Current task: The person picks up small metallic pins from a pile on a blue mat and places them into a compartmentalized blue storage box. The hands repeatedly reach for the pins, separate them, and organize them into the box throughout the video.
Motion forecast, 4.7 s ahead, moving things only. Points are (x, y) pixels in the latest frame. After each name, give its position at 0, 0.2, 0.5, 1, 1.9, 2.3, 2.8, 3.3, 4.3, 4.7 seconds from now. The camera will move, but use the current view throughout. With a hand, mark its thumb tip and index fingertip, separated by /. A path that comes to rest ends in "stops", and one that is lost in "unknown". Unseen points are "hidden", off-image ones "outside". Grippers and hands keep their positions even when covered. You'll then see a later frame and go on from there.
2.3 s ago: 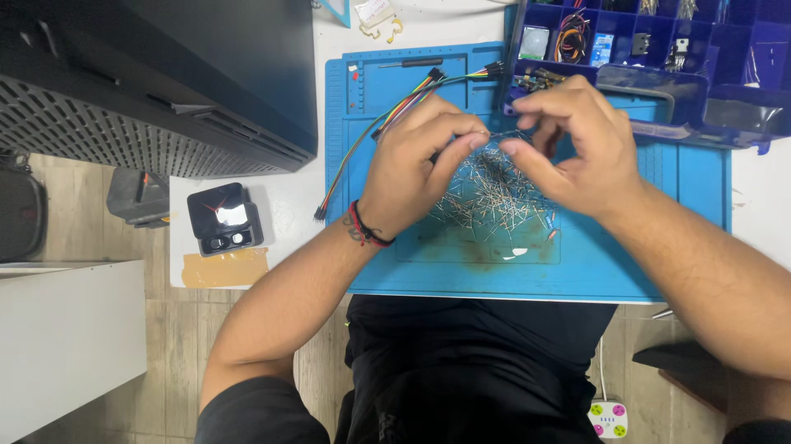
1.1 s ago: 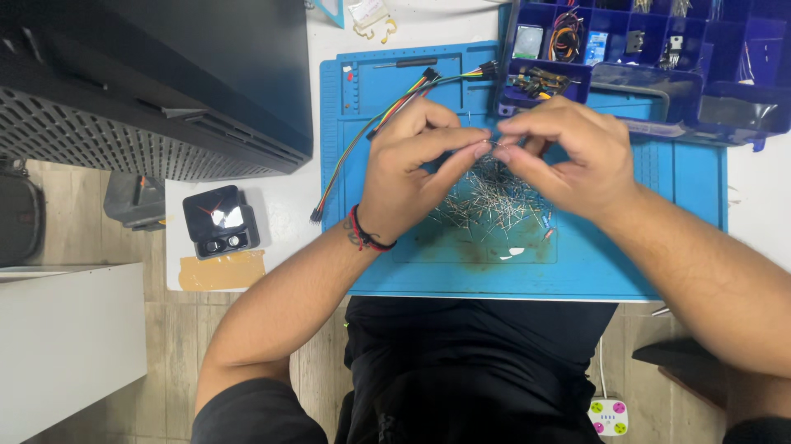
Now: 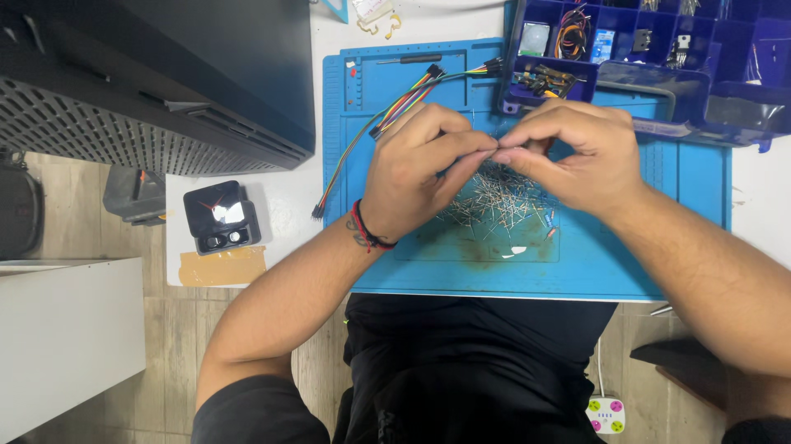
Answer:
thin metal pin (wire-lead resistor): (497, 149) (497, 151) (498, 151) (493, 141) (500, 147) (491, 147) (492, 135) (497, 133) (494, 141) (503, 114)
left hand: (484, 146)/(492, 142) (485, 148)/(492, 144) (486, 149)/(493, 145) (479, 147)/(475, 145) (492, 157)/(481, 161) (483, 152)/(472, 158) (471, 132)/(463, 132) (472, 135)/(475, 93) (482, 141)/(480, 137) (479, 133)/(471, 123)
right hand: (497, 148)/(505, 145) (495, 147)/(503, 149) (495, 145)/(504, 150) (510, 133)/(525, 134) (504, 144)/(531, 140) (496, 145)/(502, 140) (507, 130)/(516, 129) (510, 129)/(518, 126) (499, 141)/(506, 134) (518, 112)/(520, 103)

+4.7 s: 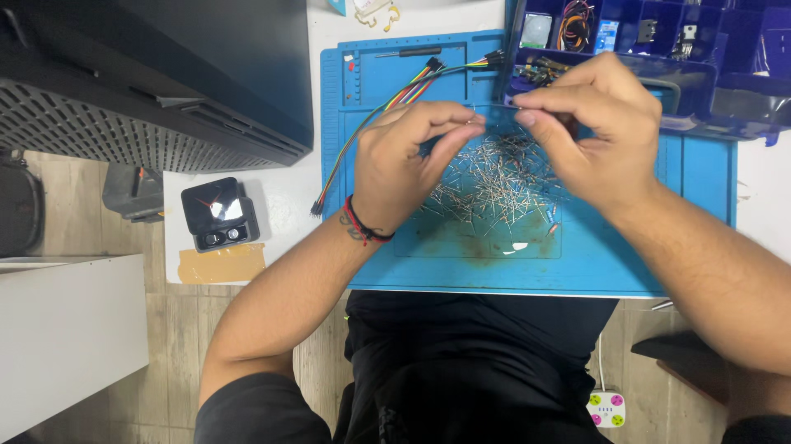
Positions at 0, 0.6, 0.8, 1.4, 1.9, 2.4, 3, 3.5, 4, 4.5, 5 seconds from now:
thin metal pin (wire-lead resistor): (504, 107) (496, 143) (494, 146) (500, 142) (497, 155) (528, 104) (496, 139) (499, 138) (500, 139) (495, 127) (494, 136)
left hand: (479, 128)/(471, 117) (490, 145)/(484, 142) (490, 149)/(487, 144) (491, 152)/(500, 140) (491, 159)/(495, 156) (479, 140)/(486, 139) (490, 146)/(491, 146) (492, 144)/(492, 141) (493, 144)/(492, 140) (482, 132)/(485, 126) (487, 139)/(491, 139)
right hand: (519, 105)/(522, 96) (495, 149)/(500, 137) (496, 145)/(504, 140) (507, 135)/(509, 136) (505, 147)/(502, 147) (542, 96)/(550, 96) (499, 139)/(506, 138) (504, 132)/(511, 134) (506, 131)/(509, 132) (503, 130)/(513, 103) (491, 147)/(502, 100)

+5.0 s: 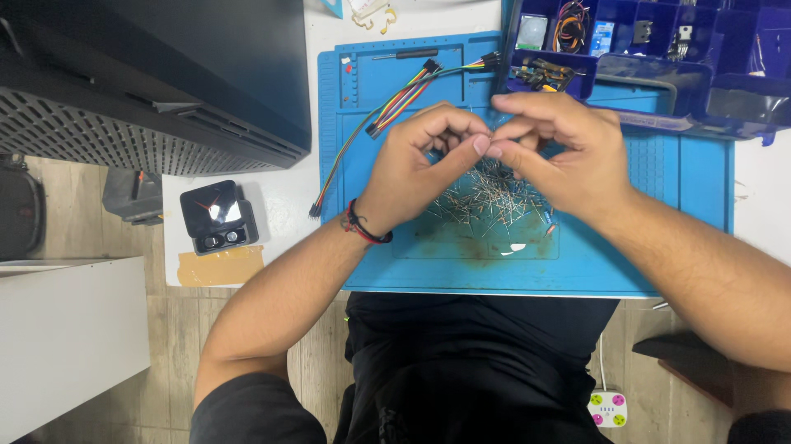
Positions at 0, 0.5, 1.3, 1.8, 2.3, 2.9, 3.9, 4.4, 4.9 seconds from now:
left hand: (484, 141)/(488, 141) (486, 145)/(487, 141) (492, 151)/(498, 129) (477, 133)/(475, 108) (471, 133)/(471, 112) (465, 125)/(463, 111) (465, 178)/(475, 147) (459, 175)/(460, 168) (469, 151)/(473, 141)
right hand: (488, 149)/(498, 102) (495, 137)/(496, 117) (510, 128)/(512, 125) unknown

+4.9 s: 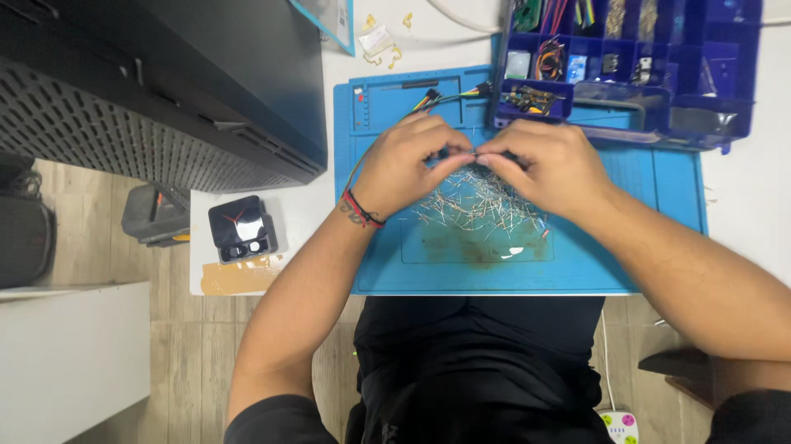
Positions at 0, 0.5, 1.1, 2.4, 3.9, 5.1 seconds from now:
thin metal pin (wire-lead resistor): (476, 155) (479, 155) (489, 162) (498, 175) (501, 174) (493, 179)
left hand: (467, 157)/(470, 148) (471, 157)/(473, 153) (483, 158)/(492, 160) (495, 173)/(501, 169) (494, 169)/(501, 165) (484, 168)/(488, 162)
right hand: (484, 155)/(480, 156) (492, 153)/(488, 150) (497, 159)/(496, 151) (498, 177)/(504, 168) (498, 178)/(510, 172) (490, 176)/(503, 184)

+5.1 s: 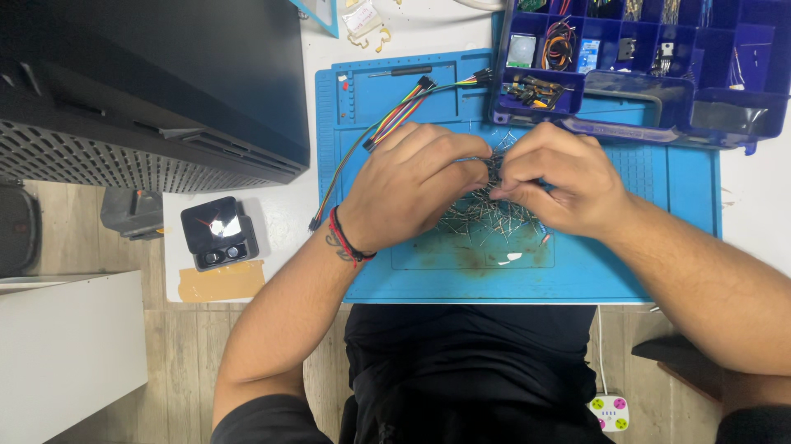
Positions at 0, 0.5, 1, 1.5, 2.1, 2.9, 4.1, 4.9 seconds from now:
thin metal pin (wire-lead resistor): (491, 186) (491, 182) (496, 180) (496, 182) (496, 181) (498, 174) (495, 188) (497, 157)
left hand: (481, 175)/(486, 169) (483, 178)/(483, 168) (485, 179)/(481, 171) (486, 182)/(487, 171) (488, 178)/(492, 170) (487, 176)/(492, 168) (493, 194)/(486, 197) (419, 126)/(406, 126)
right hand: (488, 182)/(501, 191) (495, 175)/(510, 179) (501, 173)/(517, 177) (497, 177)/(509, 176) (496, 179)/(511, 183) (502, 169)/(511, 170) (496, 184)/(496, 185) (504, 149)/(507, 153)

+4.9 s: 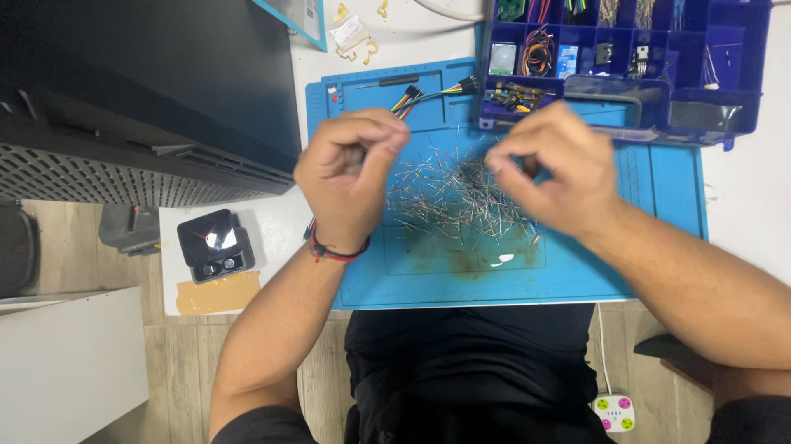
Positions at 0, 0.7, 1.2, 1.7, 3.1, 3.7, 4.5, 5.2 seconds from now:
thin metal pin (wire-lead resistor): hidden hidden hidden hidden (459, 179) (482, 171) (503, 135) (487, 158)
left hand: (406, 132)/(393, 133) (409, 134)/(394, 142) (298, 348)/(288, 326) (347, 351)/(317, 302) (454, 201)/(450, 174) (484, 181)/(486, 144) (465, 153)/(463, 144) (478, 163)/(484, 158)

